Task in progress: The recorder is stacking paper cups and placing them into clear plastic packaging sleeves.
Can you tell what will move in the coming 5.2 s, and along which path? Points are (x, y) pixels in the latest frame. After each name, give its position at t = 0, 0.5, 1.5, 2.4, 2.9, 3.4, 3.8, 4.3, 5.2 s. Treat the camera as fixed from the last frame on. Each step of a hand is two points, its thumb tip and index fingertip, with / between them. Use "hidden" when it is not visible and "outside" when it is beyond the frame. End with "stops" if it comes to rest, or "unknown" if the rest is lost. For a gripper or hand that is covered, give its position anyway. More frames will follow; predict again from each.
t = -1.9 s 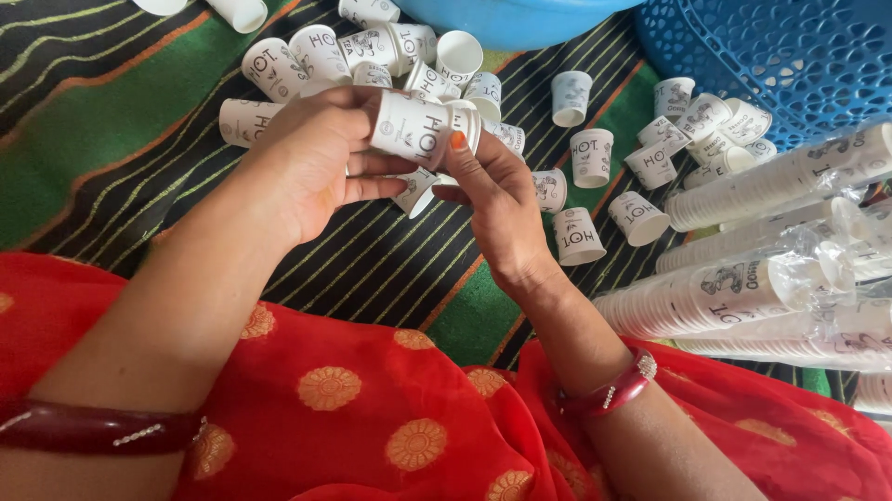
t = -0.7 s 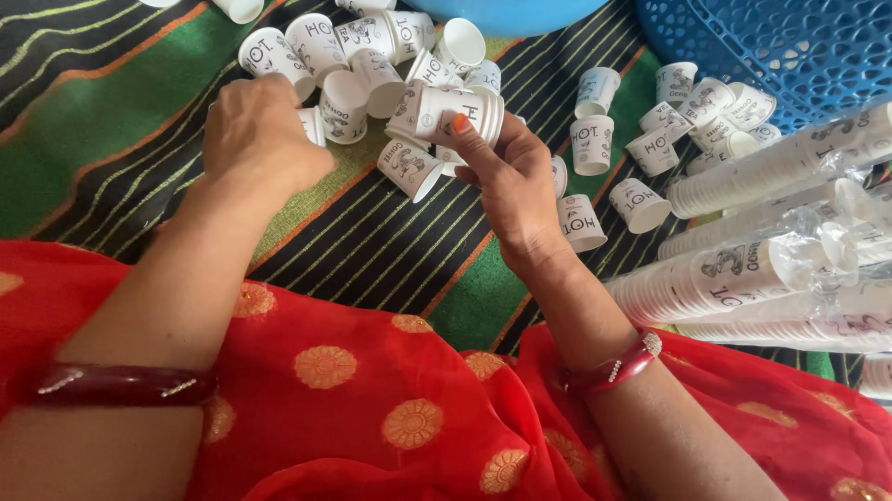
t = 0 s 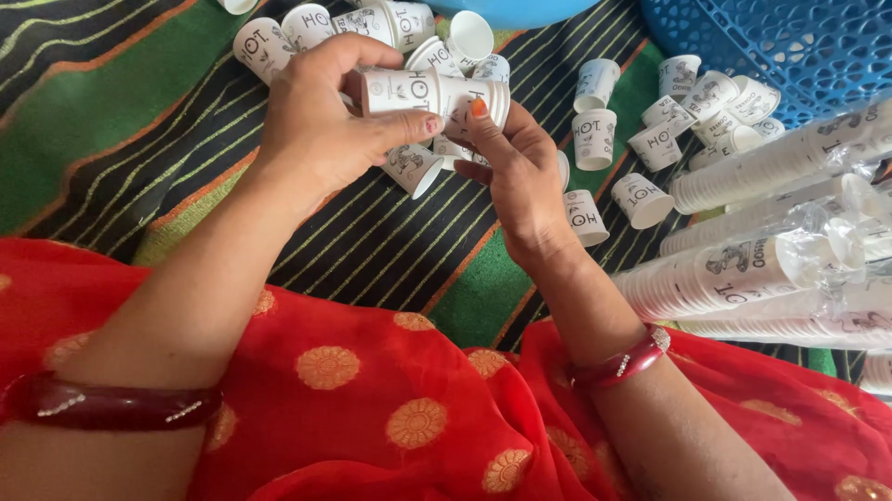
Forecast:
stack of nested paper cups: (471, 109) (469, 94) (477, 97) (473, 102) (469, 108) (443, 112) (376, 60) (360, 73) (352, 81)
white printed paper cup: (399, 93) (439, 92) hidden hidden hidden hidden hidden hidden hidden
white printed paper cup: hidden hidden (338, 93) (399, 94) (410, 101) (421, 110) hidden hidden hidden
white printed paper cup: (414, 167) (414, 167) (414, 167) (414, 167) (414, 167) (414, 167) (414, 167) (414, 167) (437, 159)
left hand: (432, 123)/(401, 67) (432, 120)/(431, 48) (385, 188)/(370, 110) (375, 85)/(392, 61) (393, 87)/(408, 53) (407, 98)/(397, 62) (322, 53)/(357, 58) (315, 31)/(344, 43) (341, 49)/(317, 33)
right hand: (482, 106)/(458, 108) (491, 104)/(463, 101) (492, 97)/(477, 98) (486, 102)/(471, 106) (474, 109)/(459, 112) (448, 121)/(433, 122) (454, 120)/(472, 101) (398, 219)/(383, 155) (404, 176)/(442, 130)

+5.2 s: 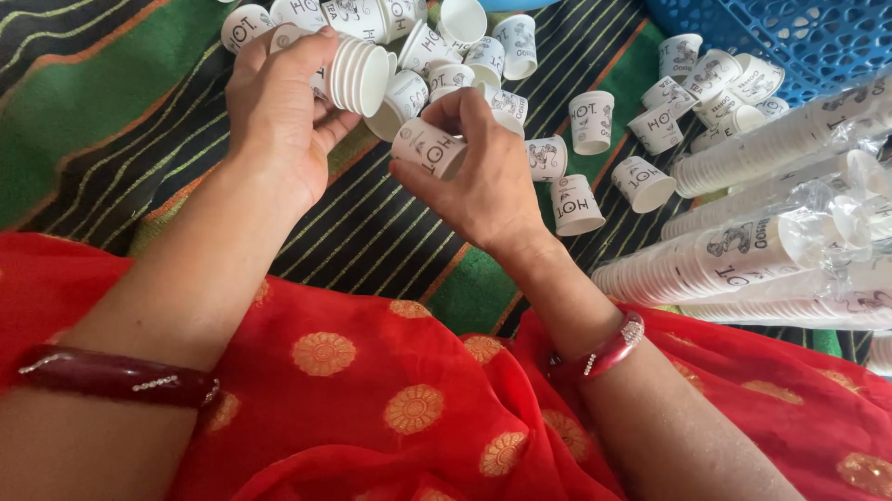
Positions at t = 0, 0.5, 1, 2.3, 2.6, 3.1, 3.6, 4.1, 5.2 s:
stack of nested paper cups: (341, 72) (359, 85) (384, 109) (360, 105) (356, 103) (352, 93) (372, 109) (414, 131) (391, 118)
white printed paper cup: (428, 147) (432, 118) (431, 132) hidden hidden hidden hidden hidden hidden
white printed paper cup: (545, 157) (545, 157) (545, 157) (545, 157) (542, 158) (444, 139) (444, 142) (446, 165) hidden
white printed paper cup: hidden hidden hidden (474, 188) (474, 188) hidden hidden hidden (480, 165)
left hand: (328, 39)/(304, 24) (374, 66)/(358, 54) (406, 89)/(385, 77) (396, 86)/(341, 68) (391, 85)/(333, 64) (388, 79)/(316, 43) (410, 100)/(368, 62) (444, 137)/(410, 94) (422, 116)/(373, 84)
right hand: (399, 168)/(436, 119) (401, 130)/(440, 85) (393, 145)/(433, 92) (460, 229)/(482, 157) (475, 204)/(490, 156) (396, 170)/(447, 101) (387, 173)/(462, 76) (381, 183)/(451, 81) (462, 195)/(497, 133)

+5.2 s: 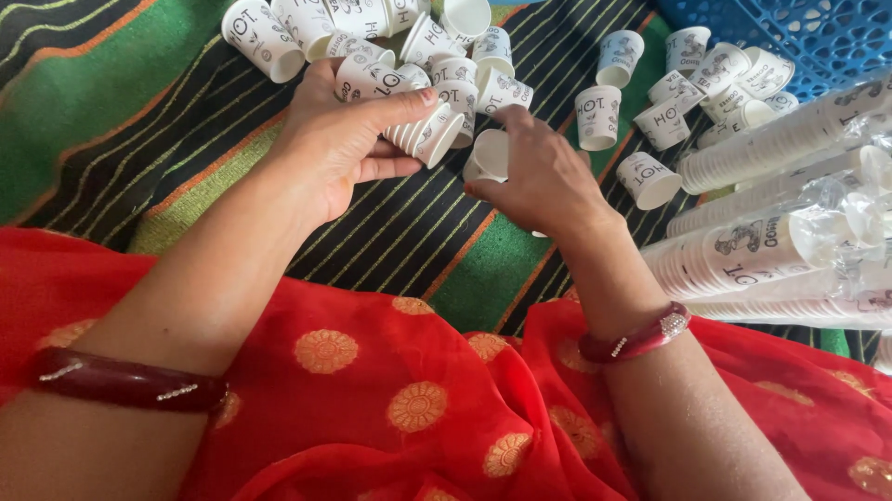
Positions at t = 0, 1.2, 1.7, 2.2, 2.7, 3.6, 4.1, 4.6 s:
stack of nested paper cups: (397, 106) (374, 90) (387, 92) (394, 93) (393, 99) (373, 86) (391, 104) (402, 115)
white printed paper cup: (590, 196) (590, 196) (590, 196) (590, 196) (520, 206) (458, 132) (462, 141) (459, 141)
white printed paper cup: (488, 156) (467, 113) (459, 126) hidden hidden hidden hidden hidden
left hand: (428, 103)/(379, 70) (414, 77)/(354, 56) (425, 88)/(364, 45) (424, 87)/(368, 44) (424, 97)/(367, 50) (408, 83)/(336, 45) (425, 101)/(366, 59) (427, 112)/(356, 66)
right hand: (469, 186)/(505, 123) (462, 94)/(497, 93) (437, 122)/(479, 103) (459, 170)/(511, 104) (509, 250)/(513, 180) (447, 186)/(470, 39) (463, 171)/(466, 33) (453, 166)/(453, 30)

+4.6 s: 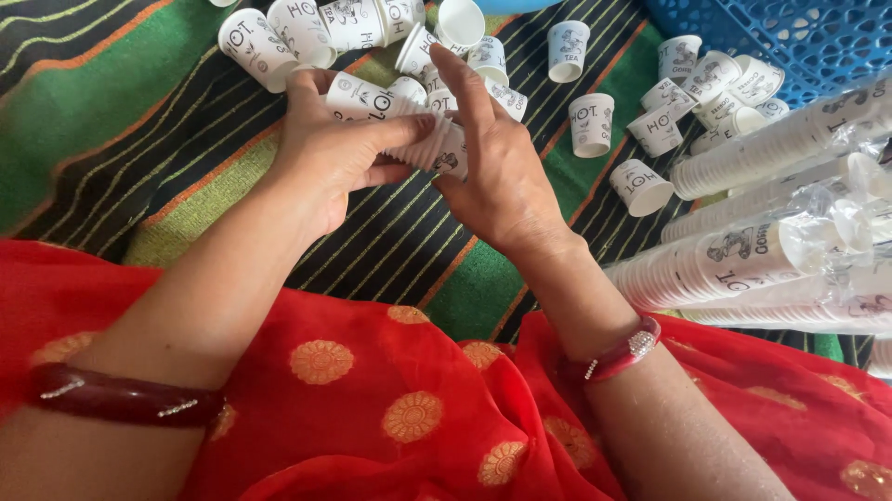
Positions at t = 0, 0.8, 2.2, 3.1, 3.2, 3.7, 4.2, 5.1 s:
stack of nested paper cups: (394, 125) (371, 90) (366, 92) (377, 97) (368, 91) (370, 89) (364, 89) (447, 77)
white printed paper cup: hidden hidden (517, 78) (452, 108) hidden hidden hidden hidden
white printed paper cup: (452, 133) (452, 133) (452, 133) (452, 133) (452, 133) (461, 140) (475, 119) (527, 52)
left hand: (419, 121)/(350, 78) (387, 73)/(337, 58) (389, 75)/(323, 57) (389, 75)/(354, 59) (388, 71)/(349, 56) (389, 72)/(332, 62) (385, 69)/(329, 53) (378, 52)/(379, 79)
right hand: (446, 174)/(443, 43) (424, 184)/(445, 132) (505, 88)/(511, 78) (453, 103)/(470, 61) (484, 101)/(489, 72) (446, 168)/(482, 126) (472, 128)/(502, 97) (504, 74)/(537, 28)

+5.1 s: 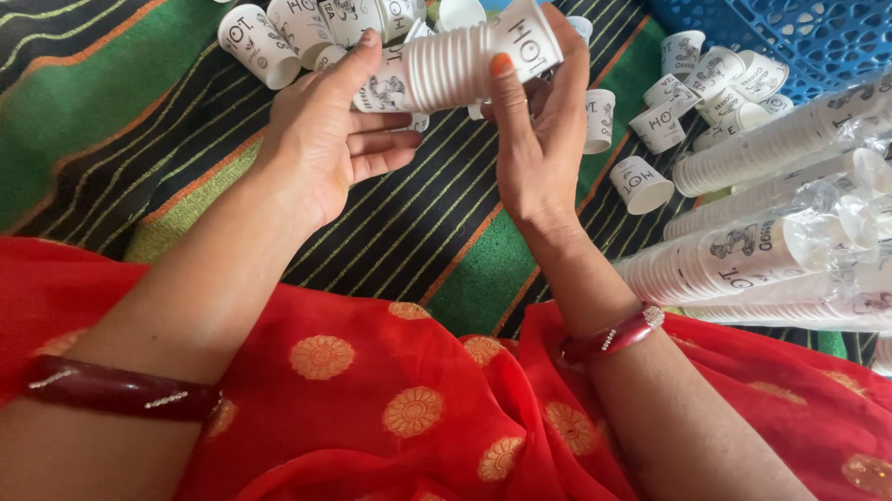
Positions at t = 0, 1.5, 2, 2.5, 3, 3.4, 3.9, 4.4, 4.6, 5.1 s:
stack of nested paper cups: (446, 70) (503, 78) (473, 106) (454, 129) (441, 135) (456, 121) stops
white printed paper cup: (414, 122) (409, 142) (360, 45) (381, 62) (409, 96) hidden hidden hidden hidden hidden
white printed paper cup: hidden (365, 65) (365, 65) (365, 65) (365, 65) (365, 65) (365, 65) (382, 87) (404, 112) (412, 33)
left hand: (376, 44)/(378, 72) (408, 180)/(386, 110) (381, 59)/(335, 30) (379, 36)/(344, 13) (440, 84)/(414, 56) (380, 127)/(345, 46) (397, 179)/(380, 100) (375, 132)/(375, 58) (392, 148)/(391, 76) outside
right hand: (504, 67)/(537, 20) (469, 96)/(552, 25) (443, 136)/(507, 25) (447, 178)/(451, 57) (429, 185)/(444, 50) (434, 158)/(502, 20) (434, 162)/(497, 27) (433, 158)/(498, 28) (433, 157)/(501, 27) (437, 160)/(497, 33)

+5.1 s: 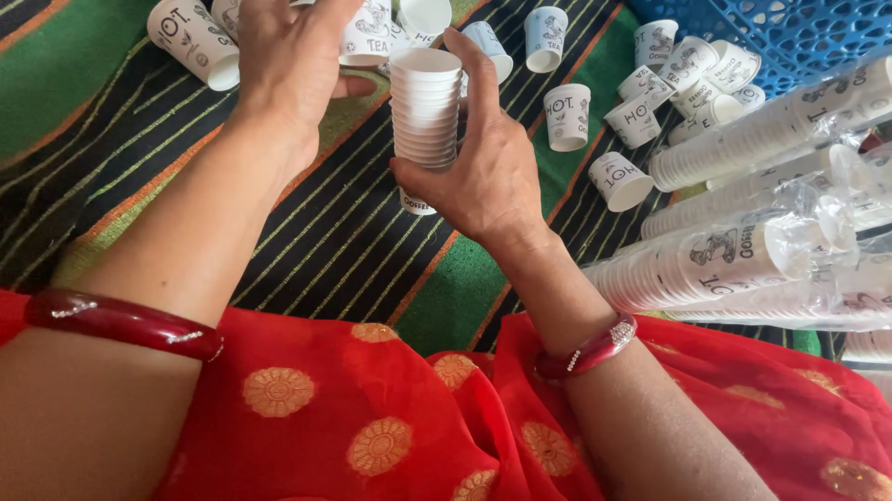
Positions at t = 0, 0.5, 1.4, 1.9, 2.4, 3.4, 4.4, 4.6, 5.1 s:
stack of nested paper cups: (424, 128) (414, 137) (423, 129) (397, 131) (386, 126) (380, 124) stops
white printed paper cup: (362, 31) (398, 32) hidden hidden hidden hidden hidden hidden hidden
left hand: outside (425, 19)/(403, 8) unknown
right hand: (401, 166)/(458, 29) (390, 174)/(443, 41) (382, 166)/(461, 31) (375, 186)/(421, 25) (385, 191)/(397, 26) (371, 190)/(394, 75) (493, 136)/(520, 64) (548, 149)/(599, 95) (567, 190)/(608, 145)

